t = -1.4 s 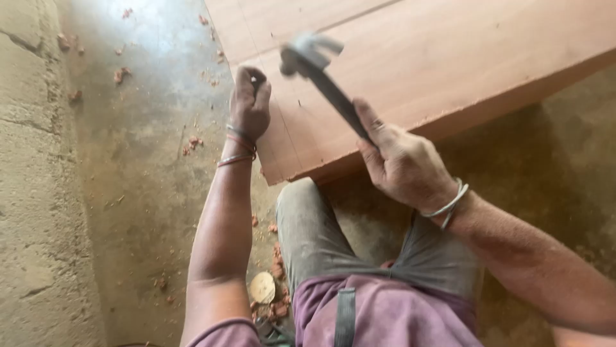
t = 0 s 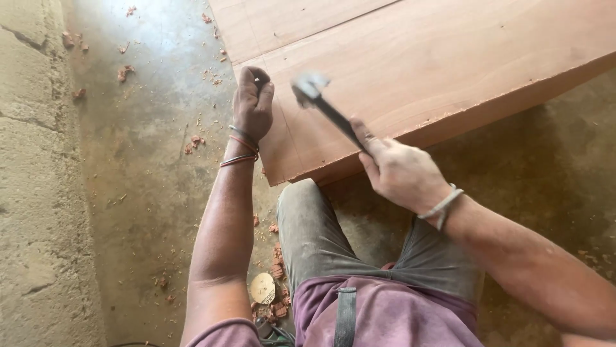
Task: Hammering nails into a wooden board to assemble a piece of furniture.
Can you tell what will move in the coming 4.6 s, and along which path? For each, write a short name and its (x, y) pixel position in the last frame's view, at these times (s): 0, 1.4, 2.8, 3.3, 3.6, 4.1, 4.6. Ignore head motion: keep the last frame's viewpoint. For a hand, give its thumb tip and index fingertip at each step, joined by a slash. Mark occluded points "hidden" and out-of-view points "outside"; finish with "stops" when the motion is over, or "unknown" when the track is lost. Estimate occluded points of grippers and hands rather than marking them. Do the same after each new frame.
claw hammer with black handle: (337, 119) (379, 113) (329, 125) (335, 120) (344, 95) (331, 107) (324, 112)
left hand: (268, 83)/(264, 79) (243, 123)/(239, 112) (280, 139)/(292, 125) (281, 145)/(285, 129) (264, 143)/(276, 131) (270, 141)/(276, 143) (267, 140)/(275, 138)
right hand: (364, 157)/(358, 114) (381, 138)/(383, 107) (351, 162)/(347, 117) (359, 161)/(355, 117) (361, 150)/(375, 103) (357, 155)/(356, 107) (357, 155)/(347, 108)

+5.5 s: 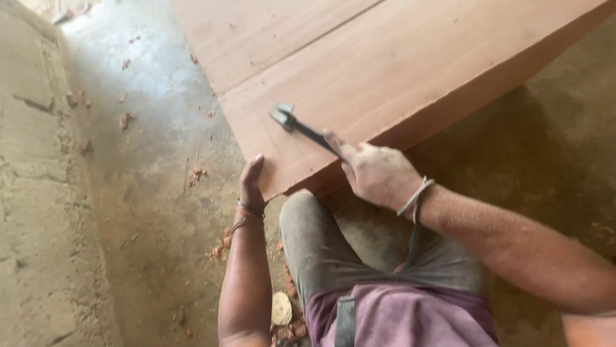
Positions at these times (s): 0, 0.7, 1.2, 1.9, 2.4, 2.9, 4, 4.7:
claw hammer with black handle: (312, 135) (448, 150) outside outside outside outside outside outside
left hand: (258, 158)/(267, 155) (251, 158)/(260, 165) (285, 256)/(271, 275) (283, 297)/(271, 307) (310, 211)/(278, 202) outside outside outside
right hand: (346, 166)/(330, 126) (459, 184)/(462, 181) outside outside outside outside outside outside

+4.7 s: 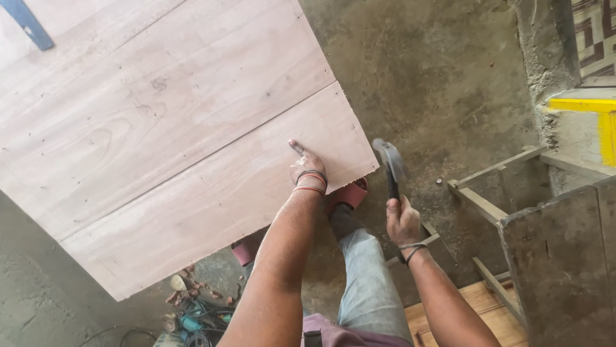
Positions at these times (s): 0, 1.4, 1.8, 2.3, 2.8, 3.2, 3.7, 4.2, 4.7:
claw hammer with black handle: (393, 183) (205, 295) (67, 271) (79, 239) (66, 243) (79, 242) (37, 224) (40, 211) (42, 205)
left hand: (313, 170)/(287, 141) outside (112, 296)/(107, 296) (117, 266)/(77, 268) (121, 262)/(81, 265) (124, 262)/(83, 264) (123, 265)/(86, 264) stops
right hand: (390, 199)/(390, 204) (209, 319)/(225, 299) (71, 289)/(89, 275) (79, 261)/(98, 250) (66, 262)/(84, 254) (78, 252)/(95, 246) (36, 250)/(61, 242) (38, 228)/(56, 223) (44, 226)/(65, 222)

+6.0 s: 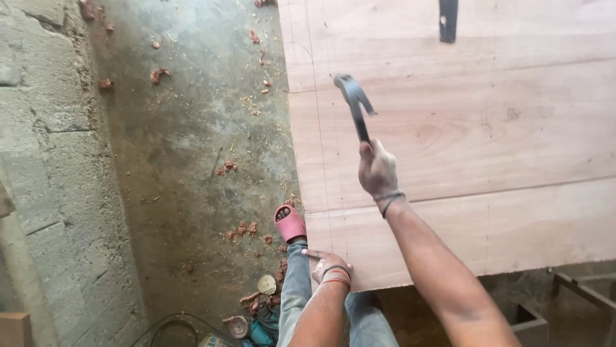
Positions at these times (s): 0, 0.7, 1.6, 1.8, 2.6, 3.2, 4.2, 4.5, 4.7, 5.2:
claw hammer with black handle: (359, 118) (339, 135) (326, 132) (331, 120) (313, 101) (316, 110) (311, 47) (315, 51) (321, 55) (313, 44)
left hand: (348, 251)/(299, 237) (342, 281)/(301, 249) (274, 113)/(251, 87) (297, 95)/(277, 78) (300, 88)/(277, 84) (299, 89)/(275, 81) (286, 42)/(266, 30) stops
right hand: (359, 139)/(362, 148) (340, 149)/(348, 161) (322, 147)/(315, 157) (317, 134)/(312, 142) (302, 110)/(295, 125) (305, 114)/(302, 121) (299, 61)/(296, 74) (306, 61)/(301, 75) (309, 58)/(307, 67) (303, 54)/(303, 68)

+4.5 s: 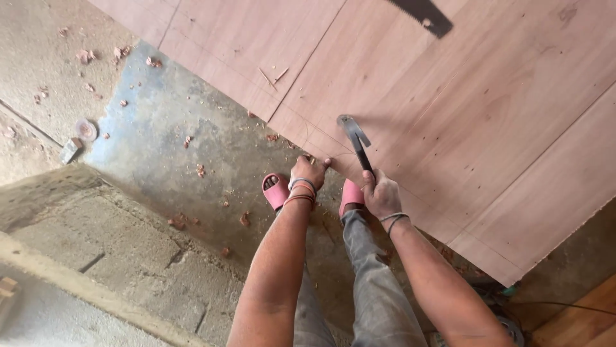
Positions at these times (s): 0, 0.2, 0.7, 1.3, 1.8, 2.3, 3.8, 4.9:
claw hammer with black handle: (361, 152) (375, 159) (359, 155) (336, 140) (318, 124) (308, 127) (355, 162) (392, 160)
pale reddish nail: (281, 75) (281, 75) (281, 75) (281, 75) (281, 75) (281, 75) (254, 103) hidden
left hand: (330, 160)/(306, 159) (329, 158)/(305, 156) (329, 159)/(305, 156) (305, 148)/(260, 114) (304, 146)/(260, 113) (303, 149)/(259, 114) (270, 119)/(281, 83) (280, 147)/(270, 109)
right hand: (365, 169)/(367, 175) (373, 176)/(370, 172) (365, 175)/(367, 173) (332, 167)/(328, 161) (324, 154)/(325, 151) (313, 145)/(322, 150) (344, 181)/(354, 185) (380, 181)/(393, 183)

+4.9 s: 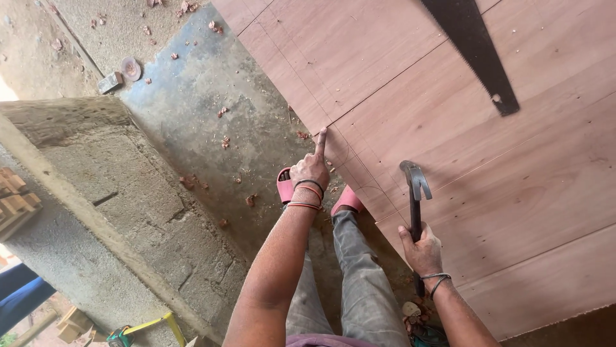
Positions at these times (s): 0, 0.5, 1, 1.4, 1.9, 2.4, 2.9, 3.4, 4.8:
claw hammer with black handle: (416, 212) (413, 212) (416, 212) (380, 164) (359, 138) (361, 133) (357, 132) (363, 134) (355, 139)
left hand: (319, 165)/(322, 128) (328, 169)/(328, 131) (321, 145)/(300, 140) (322, 128)/(315, 136) (324, 130)/(319, 141) (324, 128)/(317, 140) (324, 130)/(319, 142) stops
right hand: (399, 228)/(409, 232) (395, 228)/(404, 232) (403, 227)/(409, 230) (383, 185)/(385, 184) (361, 155)/(368, 157) (364, 151)/(370, 155) (360, 153)/(368, 158) (364, 156)/(372, 161) (357, 157)/(368, 163)

